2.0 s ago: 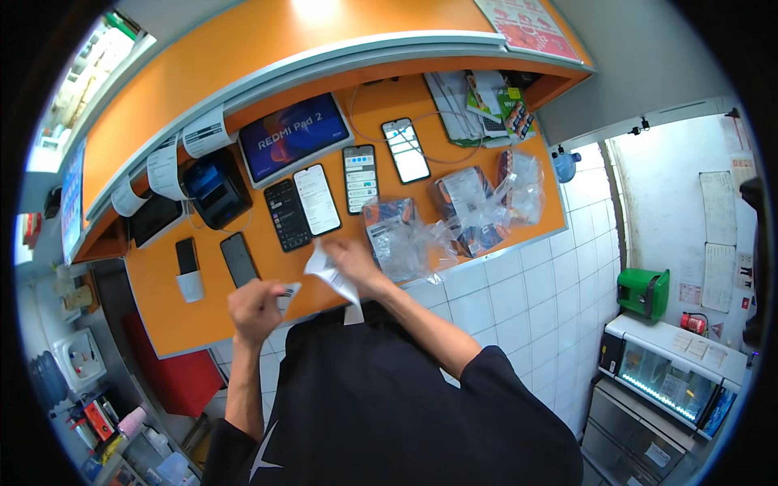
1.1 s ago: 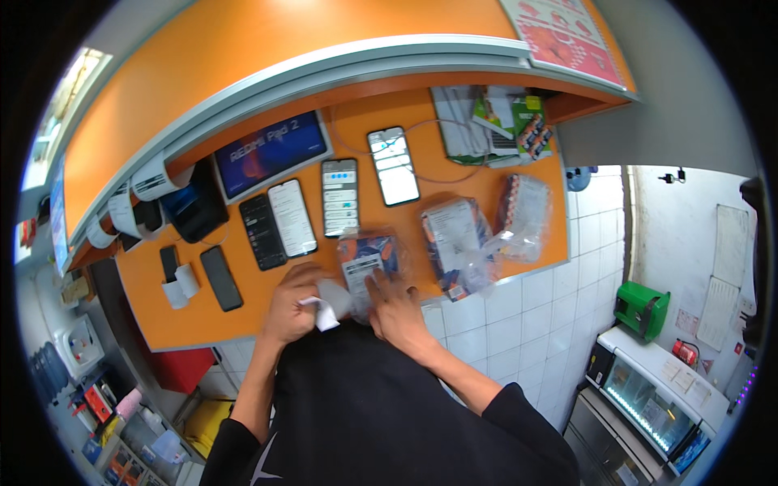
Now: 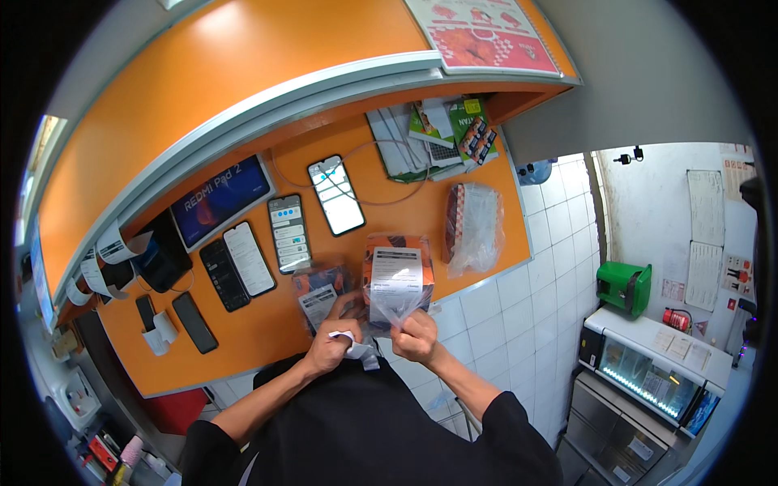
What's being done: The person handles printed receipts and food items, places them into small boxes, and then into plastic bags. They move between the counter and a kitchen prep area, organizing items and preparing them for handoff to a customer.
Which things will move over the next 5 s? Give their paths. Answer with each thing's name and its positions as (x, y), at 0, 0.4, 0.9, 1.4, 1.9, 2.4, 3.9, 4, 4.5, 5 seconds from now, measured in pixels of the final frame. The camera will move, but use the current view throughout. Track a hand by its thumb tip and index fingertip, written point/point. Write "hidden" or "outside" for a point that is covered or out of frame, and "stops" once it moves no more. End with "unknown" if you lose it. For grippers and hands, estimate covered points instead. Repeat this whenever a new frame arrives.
long printed receipt with QR code: (356, 350) (352, 336) (328, 332) (314, 362) (327, 341) (552, 386) outside outside outside outside
bagged food box with checkered side: (473, 227) (473, 227) (464, 235) (467, 236) (458, 208) (561, 353) hidden hidden hidden hidden
left hand: (353, 340)/(358, 345) (351, 325)/(359, 331) (337, 316)/(337, 327) (289, 336)/(296, 347) (311, 354)/(319, 336) (543, 403)/(554, 380) outside outside outside outside
right hand: (393, 325)/(405, 338) (394, 293)/(405, 297) (464, 213)/(471, 221) (456, 255)/(456, 264) (462, 184)/(464, 195) (571, 399)/(520, 399) outside outside outside outside

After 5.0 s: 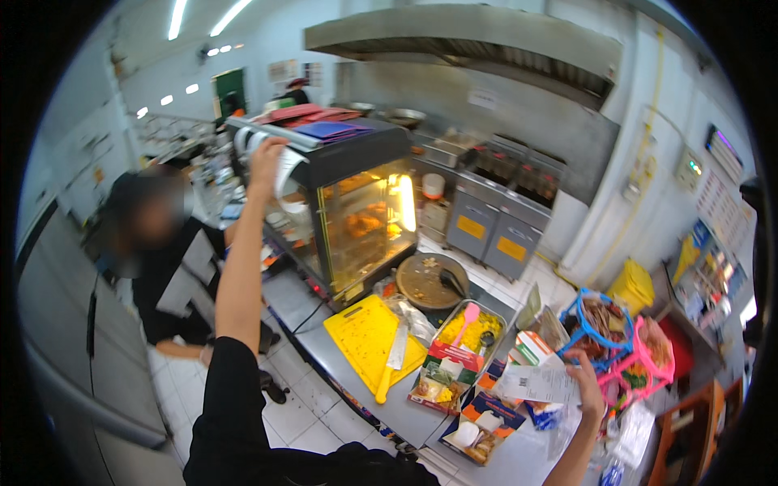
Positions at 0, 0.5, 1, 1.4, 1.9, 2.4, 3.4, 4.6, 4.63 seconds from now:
long printed receipt with QR code: (286, 170) (290, 162) (268, 142) (278, 143) (284, 171) (289, 196) hidden hidden hidden
long printed order receipt: (537, 384) (491, 363) (576, 388) (636, 393) (623, 387) (583, 403) (561, 380) stops
printed receipt with black header bars: (511, 382) (511, 382) (511, 382) (511, 382) (511, 382) (511, 382) (511, 382) (570, 438) (570, 437)
left hand: (278, 148)/(286, 143) (283, 141)/(290, 136) (292, 145)/(291, 135) (292, 158)/(284, 141) (285, 152)/(283, 139) (277, 148)/(261, 132) (303, 128)/(275, 114) (469, 332)/(453, 323) (464, 337)/(448, 329)
right hand: (568, 373)/(569, 358) (556, 378)/(573, 331) (595, 350)/(590, 328) (621, 383)/(616, 363) (619, 372)/(618, 362) (591, 379)/(584, 373) (533, 379)/(532, 390) (582, 427)/(584, 414) (582, 427)/(585, 414)

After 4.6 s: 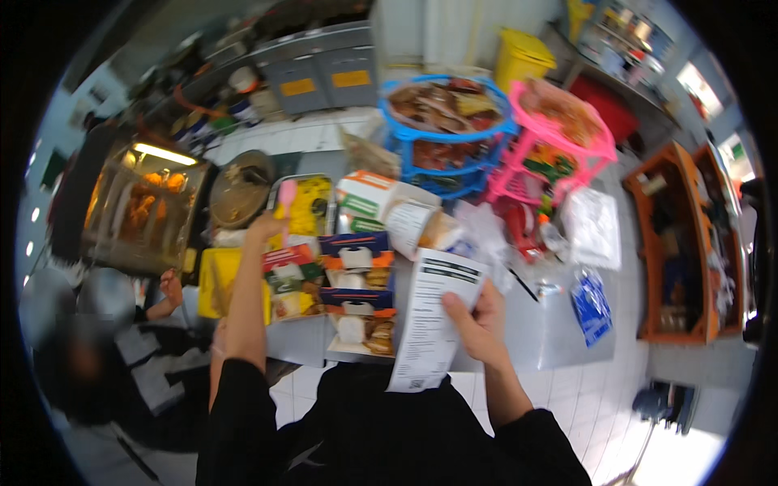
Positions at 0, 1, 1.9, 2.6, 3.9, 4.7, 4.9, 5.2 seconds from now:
printed receipt with black header bars: (434, 318) (364, 238) (361, 229) hidden hidden hidden hidden hidden
short printed order receipt: hidden (252, 269) (304, 258) stops
curled printed order ticket: hidden hidden hidden (44, 311) (48, 282) (39, 280) stops
left hand: (291, 220)/(276, 222) (233, 300)/(232, 305) (288, 305)/(281, 301) (280, 436)/(287, 440) (102, 333)/(105, 334) (56, 251)/(50, 243) stops
right hand: (447, 299)/(447, 272) (364, 216)/(369, 185) (320, 227)/(330, 199) outside/(231, 482) (60, 238)/(67, 225) (65, 254)/(62, 247) (66, 260)/(63, 251) (65, 263)/(62, 254)

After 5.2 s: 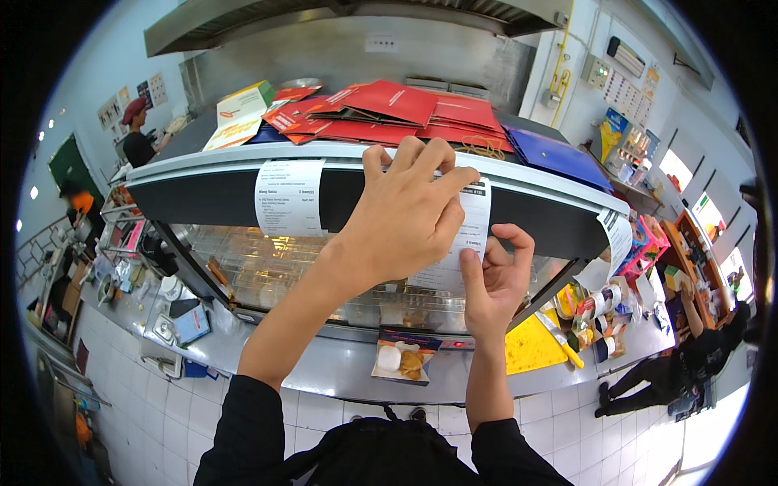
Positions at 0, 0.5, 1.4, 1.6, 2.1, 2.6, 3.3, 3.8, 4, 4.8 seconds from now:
curled printed order ticket: (459, 237) (443, 268) (540, 291) (494, 259) hidden hidden hidden hidden hidden hidden
left hand: (444, 205)/(469, 182) (454, 204)/(466, 179) (458, 175)/(431, 171) (408, 177)/(398, 166) (617, 360)/(608, 358) (623, 295)/(615, 299) (608, 303)/(604, 306) (594, 296)/(589, 298) (626, 287)/(619, 285) (658, 315)/(656, 315)
right hand: (465, 252)/(495, 227) (477, 276)/(508, 255) (498, 395)/(503, 380) (541, 422)/(542, 414) (615, 394)/(612, 399) (628, 438)/(624, 443) (635, 306)/(633, 302) (633, 334)/(633, 323) (624, 336)/(624, 327) (658, 327)/(659, 324)

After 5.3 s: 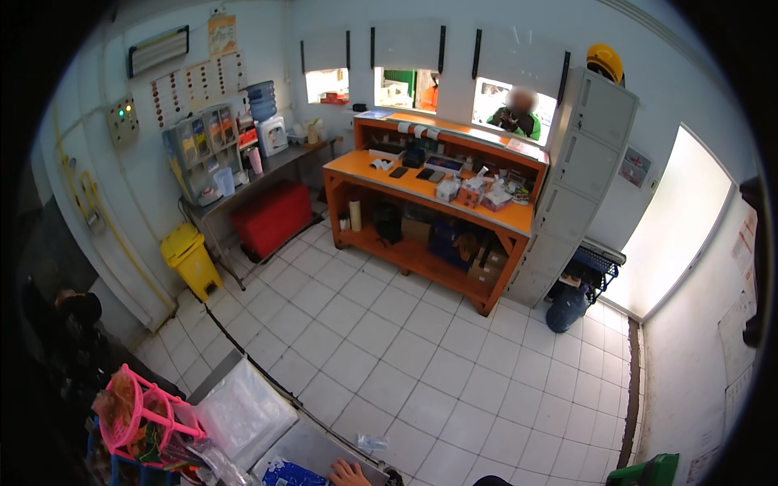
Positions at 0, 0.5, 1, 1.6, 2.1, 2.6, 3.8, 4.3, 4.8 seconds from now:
left hand: outside outside (324, 446)/(327, 448) (354, 376)/(357, 382) (352, 245)/(353, 248) (432, 190)/(432, 188) (463, 175)/(467, 186) (465, 173)/(469, 178) (465, 174)/(469, 178)
right hand: outside/(332, 475) (321, 484)/(316, 477) (330, 479)/(329, 469) (425, 318)/(422, 316) (473, 256)/(472, 254) (494, 231)/(491, 231) (462, 186)/(463, 185) stops

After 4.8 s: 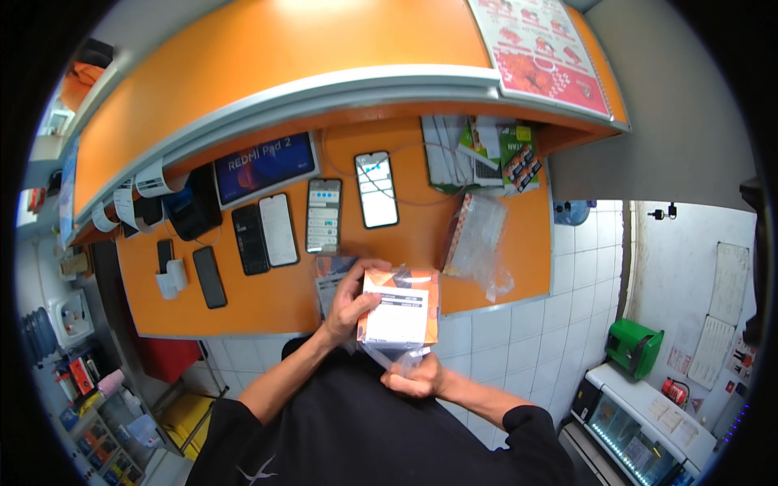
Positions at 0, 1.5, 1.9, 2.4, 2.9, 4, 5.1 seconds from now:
large bagged orange and blue food box: (399, 310) (421, 252) (419, 250) (433, 251) outside outside hidden
small bagged orange and blue food box: (332, 282) (347, 277) (345, 280) (344, 286) (348, 284) (349, 283) hidden
left hand: (379, 298)/(388, 267) (356, 316)/(365, 299) (351, 311)/(360, 297) (351, 313)/(356, 300) (359, 302)/(366, 289) (358, 297)/(363, 285) (513, 456)/(504, 454)
right hand: (389, 369)/(398, 378) (415, 251)/(422, 253) (426, 250)/(439, 250) (450, 280)/(474, 297) outside (482, 276)/(473, 277) outside/(499, 475)

